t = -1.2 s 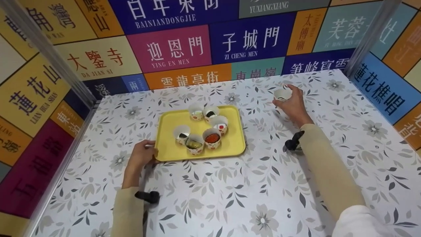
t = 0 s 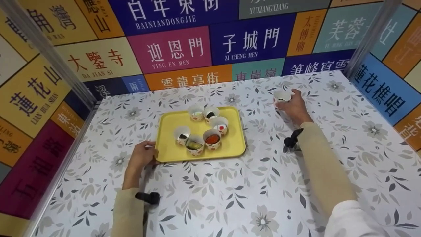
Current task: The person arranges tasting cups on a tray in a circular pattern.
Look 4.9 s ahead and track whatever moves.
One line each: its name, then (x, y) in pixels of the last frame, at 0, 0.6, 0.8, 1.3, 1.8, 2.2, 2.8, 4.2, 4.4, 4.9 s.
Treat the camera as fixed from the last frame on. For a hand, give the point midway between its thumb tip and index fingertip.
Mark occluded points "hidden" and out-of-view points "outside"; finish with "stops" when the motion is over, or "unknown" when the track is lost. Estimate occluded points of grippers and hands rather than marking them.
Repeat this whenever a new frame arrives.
small white paper tasting cup: (282, 98) (275, 95) (268, 95) (252, 94) (231, 95) (218, 96) (198, 102) (186, 114) stops
right hand: (289, 93) (281, 90) (274, 89) (258, 88) (235, 91) (222, 92) (202, 99) (190, 111) stops

